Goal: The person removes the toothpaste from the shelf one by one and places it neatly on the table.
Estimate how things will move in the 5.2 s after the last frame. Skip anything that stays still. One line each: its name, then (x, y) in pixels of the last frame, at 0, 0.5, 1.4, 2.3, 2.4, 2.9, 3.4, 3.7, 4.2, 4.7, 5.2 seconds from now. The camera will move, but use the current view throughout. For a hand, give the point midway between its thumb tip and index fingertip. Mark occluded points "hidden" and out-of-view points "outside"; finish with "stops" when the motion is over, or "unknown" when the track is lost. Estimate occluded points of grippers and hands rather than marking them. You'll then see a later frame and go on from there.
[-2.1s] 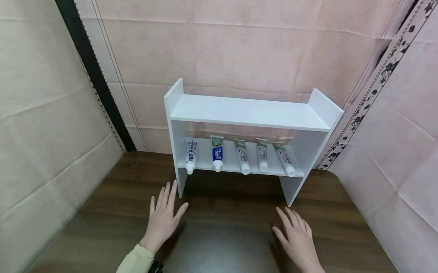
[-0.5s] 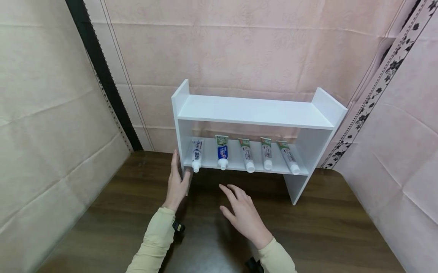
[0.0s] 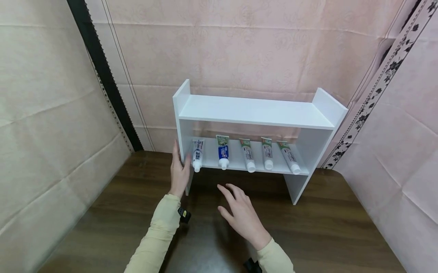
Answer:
white toothpaste tube with blue lettering: (198, 154) (198, 154) (198, 154) (197, 155) (197, 155) (198, 157) (198, 159) (199, 161) (200, 163) (201, 167) (202, 170)
right hand: (216, 197) (202, 188) (191, 164) (190, 163) (190, 164) (193, 166) (194, 168) (195, 170) (196, 171) (197, 175) (198, 178)

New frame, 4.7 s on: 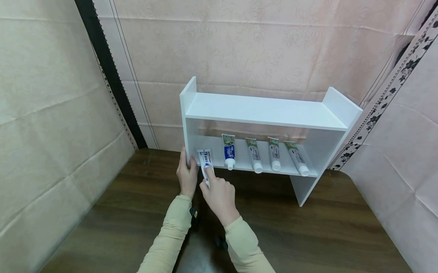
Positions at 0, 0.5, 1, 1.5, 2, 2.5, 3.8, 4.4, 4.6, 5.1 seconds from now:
white toothpaste tube with blue lettering: (207, 167) (208, 170) (209, 173) (208, 177) (210, 179) (210, 180) (213, 186) (214, 189) stops
right hand: (203, 175) (204, 178) (205, 183) (205, 188) (207, 191) (207, 192) (212, 194) (214, 198) stops

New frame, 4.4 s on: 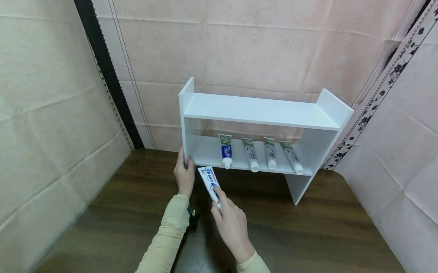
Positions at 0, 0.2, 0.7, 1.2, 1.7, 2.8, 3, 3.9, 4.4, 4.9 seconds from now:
white toothpaste tube with blue lettering: (212, 187) (212, 187) (212, 189) (212, 191) (213, 195) (212, 204) (212, 207) (210, 215) (209, 219) (208, 221)
right hand: (212, 196) (212, 196) (212, 197) (211, 198) (211, 200) (210, 207) (210, 210) (208, 218) (207, 223) (205, 225)

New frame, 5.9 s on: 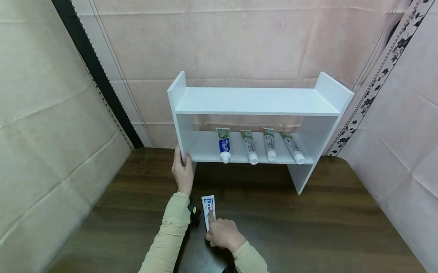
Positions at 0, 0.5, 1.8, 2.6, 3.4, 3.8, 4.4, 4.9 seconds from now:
right hand: (207, 224) (206, 223) (210, 204) (213, 191) (218, 176) (221, 165) (220, 159) (220, 158)

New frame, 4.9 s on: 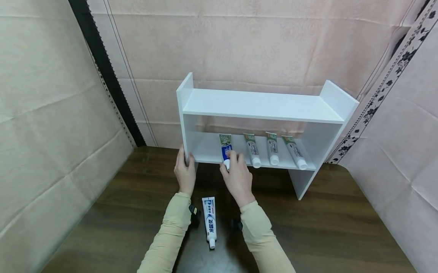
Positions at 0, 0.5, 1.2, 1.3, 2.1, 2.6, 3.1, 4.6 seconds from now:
blue and green toothpaste tube: (227, 152) (225, 151) (227, 155) (227, 154) (228, 159) (228, 160) (229, 163) (231, 176)
right hand: (223, 159) (222, 159) (222, 162) (223, 163) (224, 167) (224, 169) (225, 173) (229, 188)

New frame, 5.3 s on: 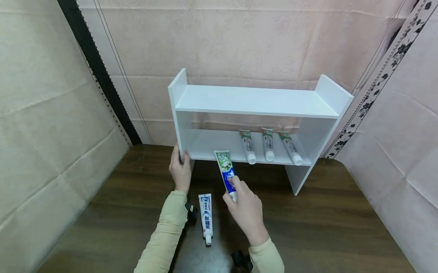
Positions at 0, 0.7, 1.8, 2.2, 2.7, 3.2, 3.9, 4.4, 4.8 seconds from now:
blue and green toothpaste tube: (227, 175) (228, 177) (225, 180) (224, 182) (224, 186) (226, 187) (230, 190) (231, 192) (234, 195)
right hand: (226, 187) (227, 192) (228, 195) (227, 196) (228, 197) (230, 196) (233, 196) (234, 197) (236, 197)

